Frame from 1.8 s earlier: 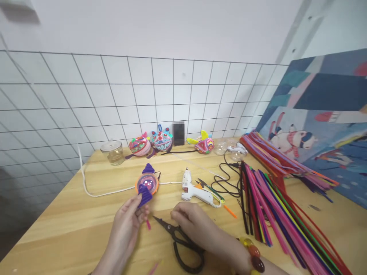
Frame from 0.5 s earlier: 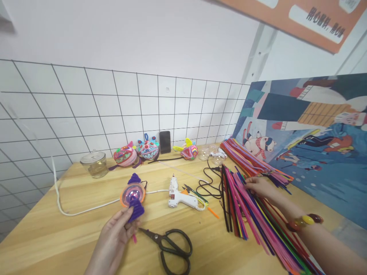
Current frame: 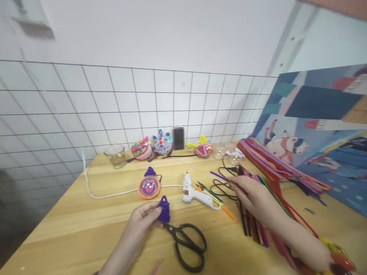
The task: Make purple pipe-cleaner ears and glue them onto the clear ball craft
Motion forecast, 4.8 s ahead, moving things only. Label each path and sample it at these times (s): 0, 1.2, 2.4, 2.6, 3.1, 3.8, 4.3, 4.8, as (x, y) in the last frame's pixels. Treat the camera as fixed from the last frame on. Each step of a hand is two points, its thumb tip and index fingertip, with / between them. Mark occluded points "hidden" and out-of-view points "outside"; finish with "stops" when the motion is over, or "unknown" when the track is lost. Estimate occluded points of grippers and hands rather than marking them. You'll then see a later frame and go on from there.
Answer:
purple triangular pipe-cleaner ear: (165, 211) (168, 226) (170, 233) (171, 237) (170, 238) (170, 225) (171, 221) (172, 222)
long purple pipe cleaner: (227, 180) (210, 205) (209, 210) (207, 208) (205, 211) (208, 215) (206, 217) (206, 218)
left hand: (165, 209)/(165, 206) (171, 214)/(172, 218) (174, 221)/(175, 224) (174, 225)/(174, 229) (172, 227)/(171, 229) (171, 213)/(169, 218) (172, 210)/(173, 213) (174, 213)/(174, 214)
right hand: (231, 186)/(224, 182) (186, 215)/(182, 223) (184, 215)/(186, 224) (183, 219)/(184, 227) (182, 221)/(182, 230) (181, 215)/(183, 227) (178, 215)/(179, 225) (176, 215)/(178, 227)

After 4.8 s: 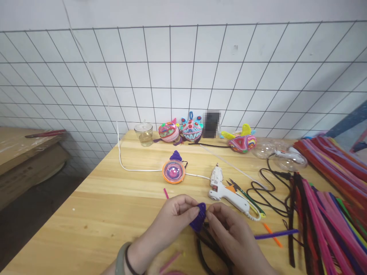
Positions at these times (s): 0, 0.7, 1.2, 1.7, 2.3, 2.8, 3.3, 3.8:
purple triangular pipe-cleaner ear: (199, 218) (199, 218) (199, 221) (198, 224) (197, 216) (188, 206) (186, 206) (183, 203)
long purple pipe cleaner: (256, 238) (257, 237) (259, 239) (259, 238) (260, 237) (262, 232) (263, 240) (263, 240)
white hot glue gun: (224, 191) (224, 191) (224, 191) (224, 191) (224, 191) (224, 191) (221, 189) (231, 179)
left hand: (204, 210)/(202, 210) (204, 212)/(203, 210) (205, 214)/(203, 211) (205, 213)/(202, 215) (203, 214)/(200, 206) (194, 200)/(190, 199) (193, 198)/(189, 199) (190, 196)/(185, 196)
right hand: (205, 212)/(205, 224) (205, 211)/(203, 221) (206, 214)/(198, 219) (206, 217)/(200, 225) (208, 213)/(202, 219) (211, 211)/(207, 217) (234, 198)/(225, 186) (234, 190)/(234, 186)

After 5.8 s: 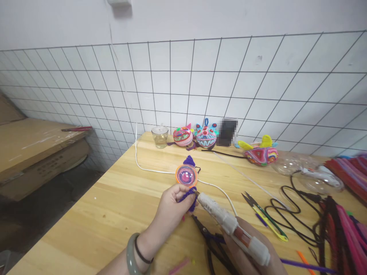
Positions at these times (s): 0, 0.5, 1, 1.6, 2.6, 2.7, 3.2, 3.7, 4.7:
purple triangular pipe-cleaner ear: (191, 200) (191, 200) (191, 201) (191, 200) (191, 201) (191, 201) (191, 200) (195, 205) (200, 211)
long purple pipe cleaner: (287, 261) (287, 261) (287, 261) (287, 261) (287, 261) (287, 261) (287, 261) (287, 261) (276, 253)
white hot glue gun: (229, 223) (229, 223) (229, 223) (230, 221) (229, 222) (230, 221) (235, 219) (233, 201) (232, 203)
left hand: (200, 193)/(194, 196) (200, 194)/(194, 197) (201, 194)/(195, 198) (201, 194)/(195, 197) (201, 194)/(195, 198) (201, 194)/(195, 197) (199, 194)/(195, 196) (204, 199)/(198, 200) (209, 206)/(202, 207)

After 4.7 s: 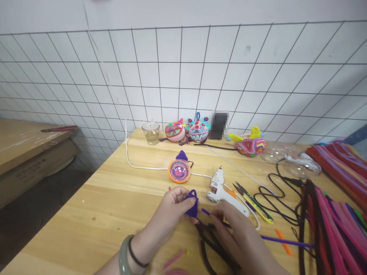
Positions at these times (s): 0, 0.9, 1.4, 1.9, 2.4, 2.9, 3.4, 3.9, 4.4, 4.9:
purple triangular pipe-cleaner ear: (192, 205) (202, 216) stops
long purple pipe cleaner: (264, 238) (266, 241) (267, 240) (268, 240) (268, 240) (270, 240) (273, 240) (274, 242) (276, 241) (278, 241)
left hand: (201, 200)/(195, 200) (212, 209)/(202, 212) (213, 210)/(204, 214) stops
right hand: (213, 216)/(212, 226) (212, 212)/(208, 216) (211, 212)/(208, 218) (213, 213)/(208, 218) (214, 214)/(208, 220) (212, 215)/(207, 219) (214, 215)/(206, 216) (213, 212)/(209, 219) (213, 214)/(204, 214) (212, 212)/(202, 213)

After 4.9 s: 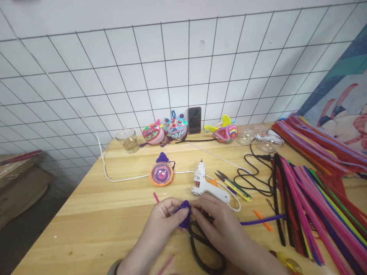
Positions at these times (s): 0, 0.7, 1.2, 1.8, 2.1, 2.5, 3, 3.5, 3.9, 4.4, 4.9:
purple triangular pipe-cleaner ear: (185, 216) (186, 218) (186, 221) (186, 222) (186, 225) (185, 230) (185, 230) (186, 229) (186, 227) (184, 229) (155, 202)
long purple pipe cleaner: (243, 224) (243, 224) (243, 224) (242, 223) (241, 223) (242, 224) (243, 224) (244, 224) (243, 224) (240, 217) (201, 177)
large black scissors: (198, 240) (198, 240) (198, 240) (198, 240) (198, 240) (198, 240) (198, 240) (198, 240) (198, 240) (198, 240) (192, 229)
left hand: (192, 209)/(188, 212) (193, 211)/(189, 214) (193, 214)/(187, 209) (193, 218)/(186, 202) (193, 220)/(187, 212) (192, 221)/(187, 213) (191, 218)/(188, 215) (193, 225)/(188, 215) (194, 219)/(189, 215) (192, 218)/(185, 216) (155, 189)/(152, 189)
right hand: (193, 209)/(185, 212) (193, 210)/(185, 218) (194, 211)/(190, 220) (194, 214)/(193, 223) (193, 216)/(194, 227) (193, 217)/(190, 226) (193, 218)/(190, 226) (195, 218)/(193, 228) (194, 217)/(192, 227) (196, 212)/(189, 213) (195, 231)/(196, 237)

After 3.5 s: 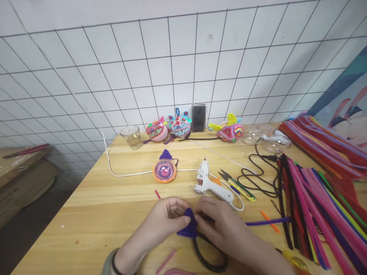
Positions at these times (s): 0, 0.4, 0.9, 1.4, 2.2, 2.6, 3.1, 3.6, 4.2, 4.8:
purple triangular pipe-cleaner ear: (188, 225) (188, 224) (187, 226) (159, 197) (160, 196) (163, 198) (169, 206) (164, 200) (186, 234) (186, 237)
long purple pipe cleaner: (248, 224) (246, 223) (244, 217) (205, 175) (198, 166) (213, 171) (229, 191) (211, 178) (255, 234) (254, 235)
large black scissors: (202, 239) (202, 239) (202, 239) (194, 226) (204, 219) (203, 225) (204, 230) (197, 224) (202, 242) (202, 242)
left hand: (196, 222)/(191, 212) (197, 217)/(191, 212) (195, 215)/(188, 213) (159, 185)/(156, 185) (158, 184)/(157, 182) (161, 186)/(157, 177) (169, 193)/(164, 181) (164, 189)/(156, 178) (193, 221)/(186, 201) (191, 224)/(184, 202)
right hand: (197, 215)/(195, 225) (196, 214)/(194, 224) (199, 210)/(192, 210) (197, 228)/(198, 234) (198, 229)/(185, 210) (193, 236)/(185, 213) (192, 232)/(188, 221) (209, 231)/(193, 218) (198, 222)/(191, 223) (199, 224)/(197, 234)

